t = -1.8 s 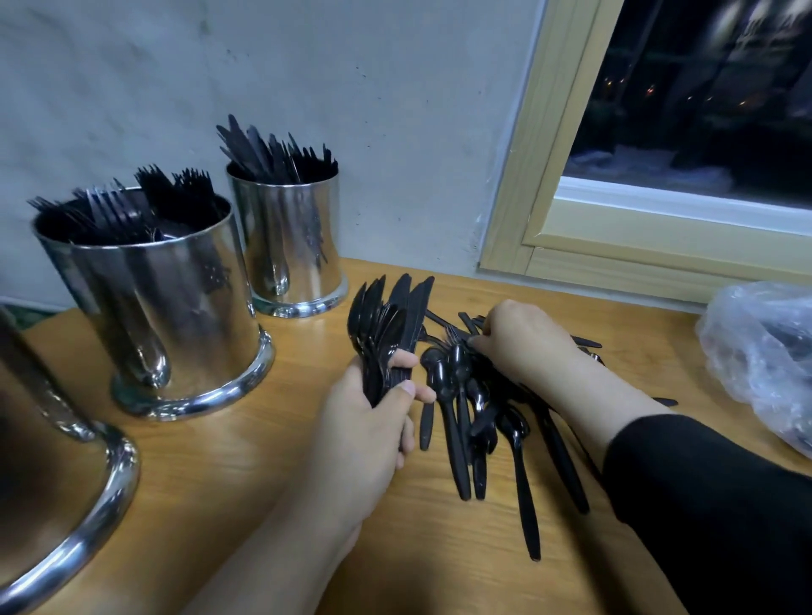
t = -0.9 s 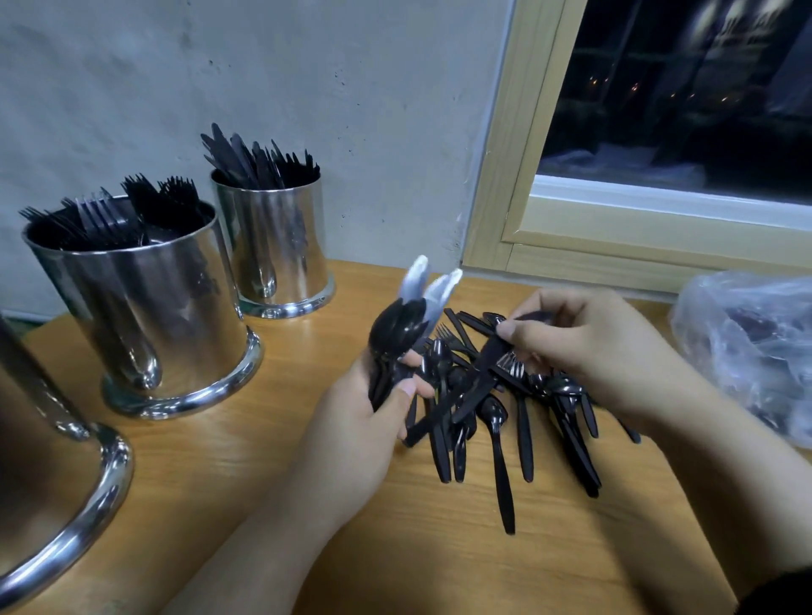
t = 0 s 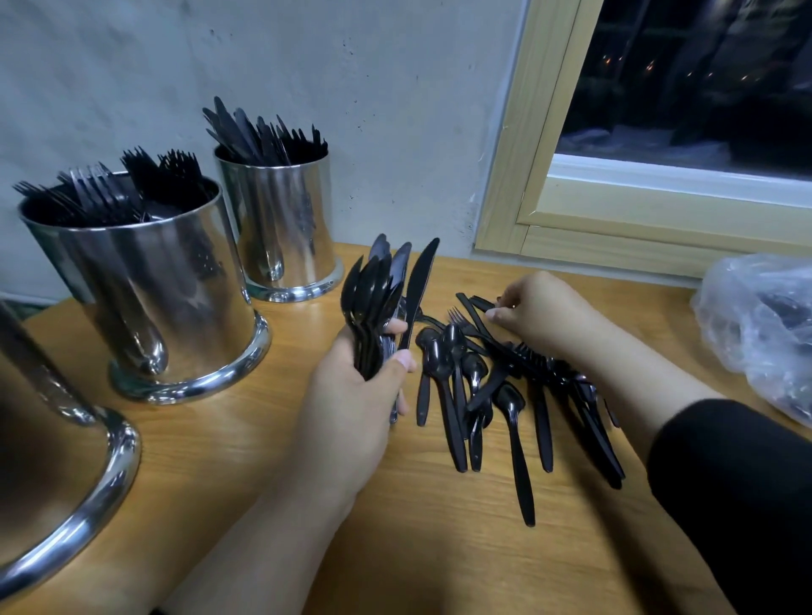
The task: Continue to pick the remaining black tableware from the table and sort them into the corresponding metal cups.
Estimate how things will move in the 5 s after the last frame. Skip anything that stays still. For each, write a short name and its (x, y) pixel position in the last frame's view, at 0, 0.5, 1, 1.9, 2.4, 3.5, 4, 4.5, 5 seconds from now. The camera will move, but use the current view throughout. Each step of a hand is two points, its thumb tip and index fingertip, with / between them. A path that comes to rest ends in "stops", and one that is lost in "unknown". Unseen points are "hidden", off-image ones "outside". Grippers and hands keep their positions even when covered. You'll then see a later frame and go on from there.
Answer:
bunch of black plastic spoons: (368, 314) (382, 320) (378, 318) (385, 330) (428, 355) (450, 383) (412, 349) (257, 290) (255, 288)
bunch of black plastic knives: (391, 298) (401, 288) (396, 280) (415, 320) (455, 307) (517, 403) (471, 333) (368, 42) (291, 132)
black plastic knife: (410, 311) (422, 316) (417, 315) (440, 323) (483, 344) hidden hidden hidden hidden
black plastic knife: hidden hidden (475, 306) (484, 339) (487, 349) hidden hidden hidden hidden
left hand: (402, 346)/(408, 326) (409, 352)/(414, 330) (407, 351)/(413, 328) (423, 356)/(427, 344) (454, 381)/(467, 363) (492, 432)/(491, 421) (438, 379)/(426, 382) (293, 300)/(301, 314) (297, 295)/(296, 322)
right hand: (484, 311)/(499, 320) (467, 326)/(492, 335) (465, 299)/(486, 307) (499, 348)/(474, 329) (486, 352)/(499, 332) (510, 343)/(503, 398) (459, 274)/(491, 352) outside/(342, 38) (252, 97)/(314, 120)

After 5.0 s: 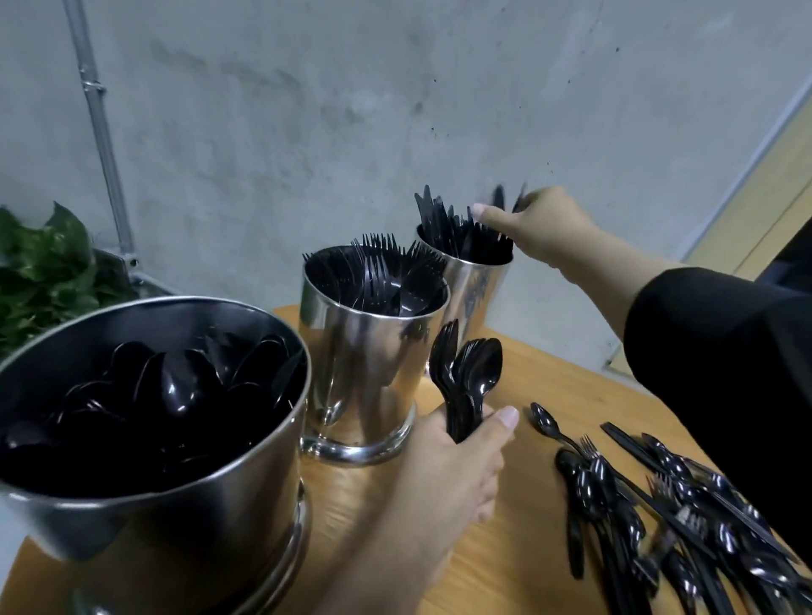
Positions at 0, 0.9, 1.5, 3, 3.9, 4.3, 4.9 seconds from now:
bunch of black plastic spoons: (464, 391) (562, 526) (414, 328) hidden hidden hidden hidden
stack of black plastic spoons: hidden hidden hidden hidden (601, 519) (606, 482) (657, 504)
black plastic spoon: outside outside outside outside outside outside (749, 542)
left hand: (508, 412)/(501, 439) (607, 555)/(646, 612) (413, 445)/(379, 357) (657, 571)/(608, 508) (602, 544)/(620, 555) (600, 495)/(602, 461) (658, 522)/(688, 523)
right hand: (476, 203)/(513, 227) (574, 447)/(573, 428) unknown

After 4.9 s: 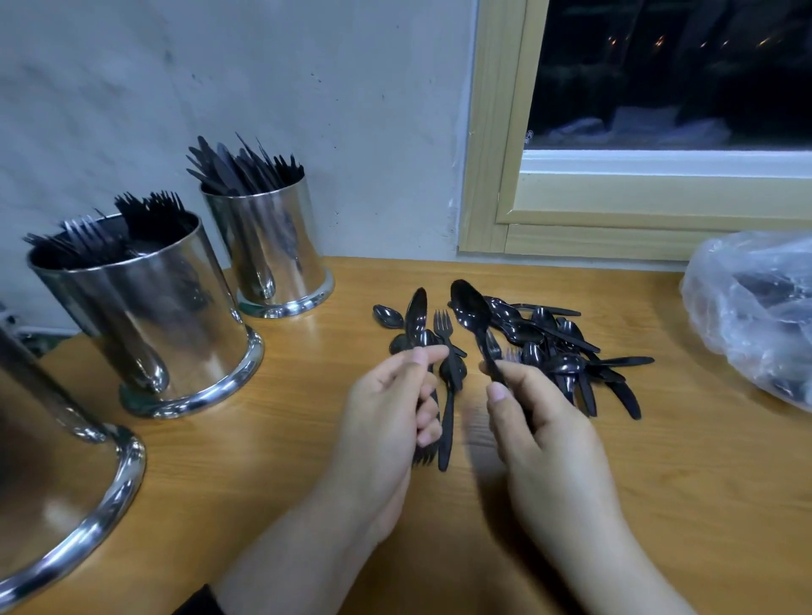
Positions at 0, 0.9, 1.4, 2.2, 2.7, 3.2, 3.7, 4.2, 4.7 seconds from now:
stack of black plastic spoons: (416, 340) (423, 335) (492, 347) (490, 354) (468, 352) (445, 357) (430, 364) (464, 361) (477, 355)
black plastic spoon: hidden hidden (606, 339) (513, 365) hidden hidden hidden hidden hidden
black plastic spoon: hidden hidden hidden hidden (553, 335) (569, 293) (413, 374) hidden hidden
black plastic spoon: hidden hidden hidden hidden hidden hidden hidden (580, 363) (659, 350)
left hand: (417, 353)/(446, 345) (424, 348)/(458, 358) (498, 357)/(532, 384) (496, 366)/(538, 376) (487, 367)/(511, 390) (475, 365)/(508, 380) (447, 347)/(469, 379) (503, 362)/(506, 415) (484, 354)/(525, 384)
right hand: (492, 390)/(478, 371) (614, 373)/(591, 341) (618, 344)/(608, 337) (524, 387)/(522, 405) (569, 338)/(574, 336) (603, 316)/(587, 311) (517, 412)/(507, 386) (608, 370)/(612, 370) (699, 306)/(679, 307)

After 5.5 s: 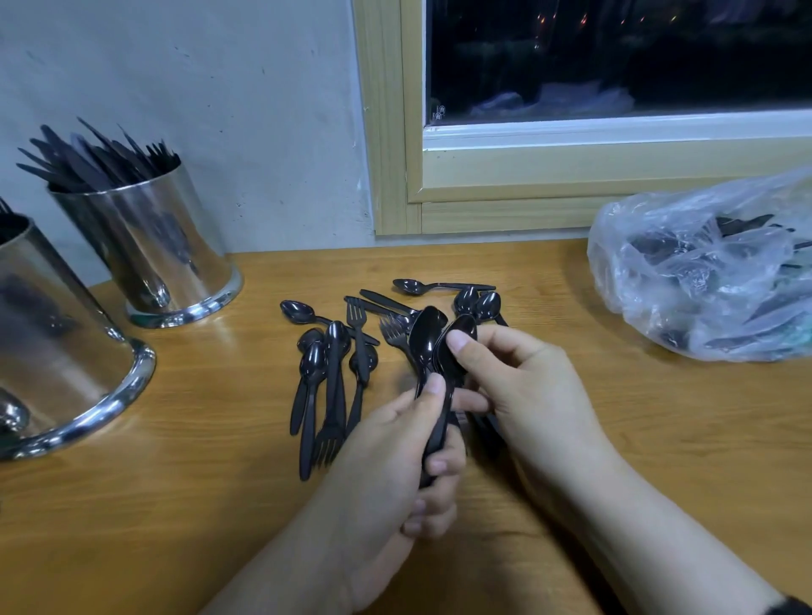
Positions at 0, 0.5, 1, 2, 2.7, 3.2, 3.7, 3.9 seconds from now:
stack of black plastic spoons: (429, 368) (429, 357) (443, 366) (387, 346) (388, 346) (362, 340) stops
pair of small black spoons: (476, 314) (476, 314) (476, 314) (476, 314) (454, 308) (338, 304) (318, 328) (337, 328)
left hand: (442, 376)/(486, 406) (411, 366)/(454, 375) (433, 370)/(435, 441) (374, 355)/(418, 365) (387, 353)/(418, 374) (363, 345)/(405, 361) (377, 354)/(408, 370) (377, 352)/(405, 374)
right hand: (455, 337)/(453, 368) (472, 329)/(472, 354) (493, 308)/(475, 380) (467, 325)/(468, 309) (461, 317)/(454, 313) (407, 328)/(394, 312) (378, 352)/(361, 340) (390, 346)/(367, 322)

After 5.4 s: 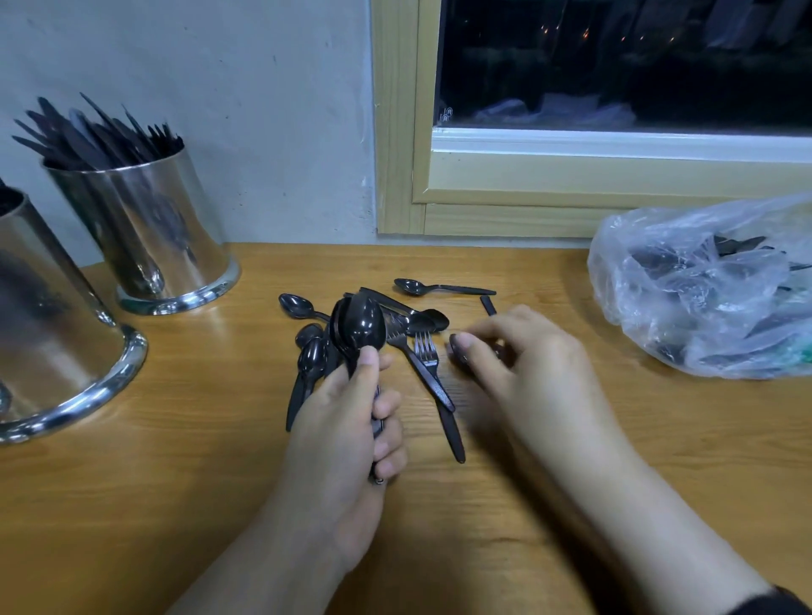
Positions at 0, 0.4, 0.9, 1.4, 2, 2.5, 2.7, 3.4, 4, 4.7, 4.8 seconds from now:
stack of black plastic spoons: (360, 347) (360, 348) (352, 350) (350, 351) (353, 374) (311, 346) (230, 345) (216, 344) (229, 339) (205, 350) (185, 356)
few small black spoons: (472, 358) (496, 374) (494, 373) (497, 365) (384, 369) hidden hidden hidden hidden hidden hidden
pair of black plastic forks: (431, 380) (431, 380) (431, 380) (431, 380) (431, 380) (431, 380) (431, 380) (423, 366) (420, 324) (308, 369) (297, 370)
left hand: (372, 350)/(398, 369) (386, 352)/(385, 371) (381, 355)/(387, 377) (380, 355)/(388, 377) (408, 355)/(399, 395) (354, 343)/(365, 370) (262, 323)/(288, 353) (260, 340)/(262, 356) (275, 347)/(294, 374) (266, 345)/(267, 362) (248, 342)/(248, 358)
right hand: (453, 339)/(457, 348) (493, 394)/(506, 370) (501, 390)/(508, 379) (503, 388)/(513, 390) (398, 419)/(377, 434) (359, 417)/(337, 385) (435, 364)/(440, 365) (436, 383)/(447, 369) (443, 351)/(438, 367) (348, 384)/(318, 343) (349, 389)/(314, 341)

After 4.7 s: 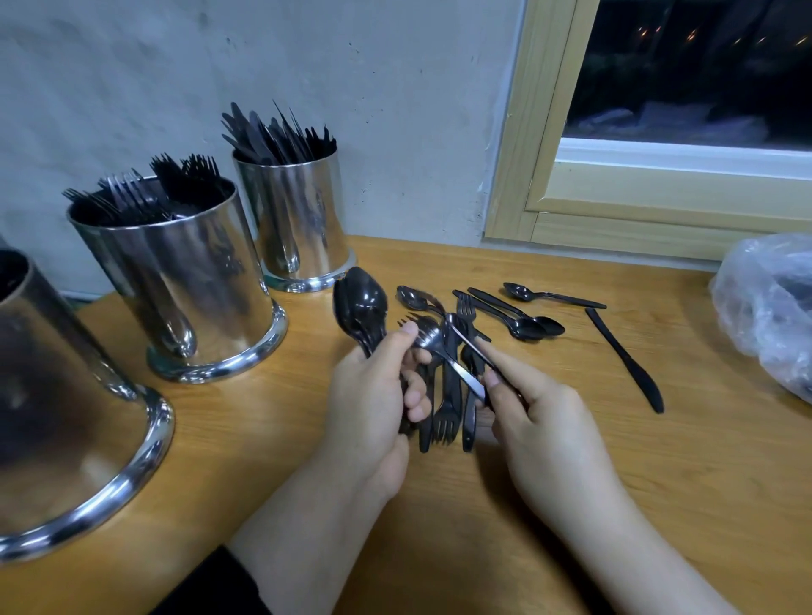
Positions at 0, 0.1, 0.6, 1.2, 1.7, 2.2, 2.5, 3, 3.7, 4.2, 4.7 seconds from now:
stack of black plastic spoons: (365, 327) (348, 330) (340, 330) (332, 334) (376, 328) (371, 315) (363, 310) (371, 309) (482, 371) (462, 349) (474, 358)
pair of black plastic forks: (457, 355) (448, 355) (443, 349) (426, 354) (462, 331) (421, 341) (404, 326) (408, 325) (468, 333) (517, 340) (519, 382)
black plastic fork: (449, 391) (449, 391) (449, 391) (449, 391) (449, 391) (449, 391) (448, 388) (520, 363) (522, 346) (524, 333) (521, 378)
left hand: (415, 329)/(416, 344) (398, 324)/(399, 339) (393, 327)/(397, 338) (380, 320)/(388, 342) (419, 324)/(437, 335) (413, 323)/(427, 331) (401, 311)/(421, 319) (410, 317)/(424, 324) (481, 390)/(485, 402) (493, 368)/(474, 417) (503, 394)/(507, 398)
right hand: (487, 374)/(462, 333) (488, 379)/(463, 330) (489, 393)/(462, 320) (462, 400)/(448, 323) (482, 369)/(456, 397) (471, 399)/(452, 383) (435, 445)/(428, 414) (559, 328)/(559, 360) (551, 341)/(547, 358) (559, 331)/(552, 337) (563, 329)/(559, 350)

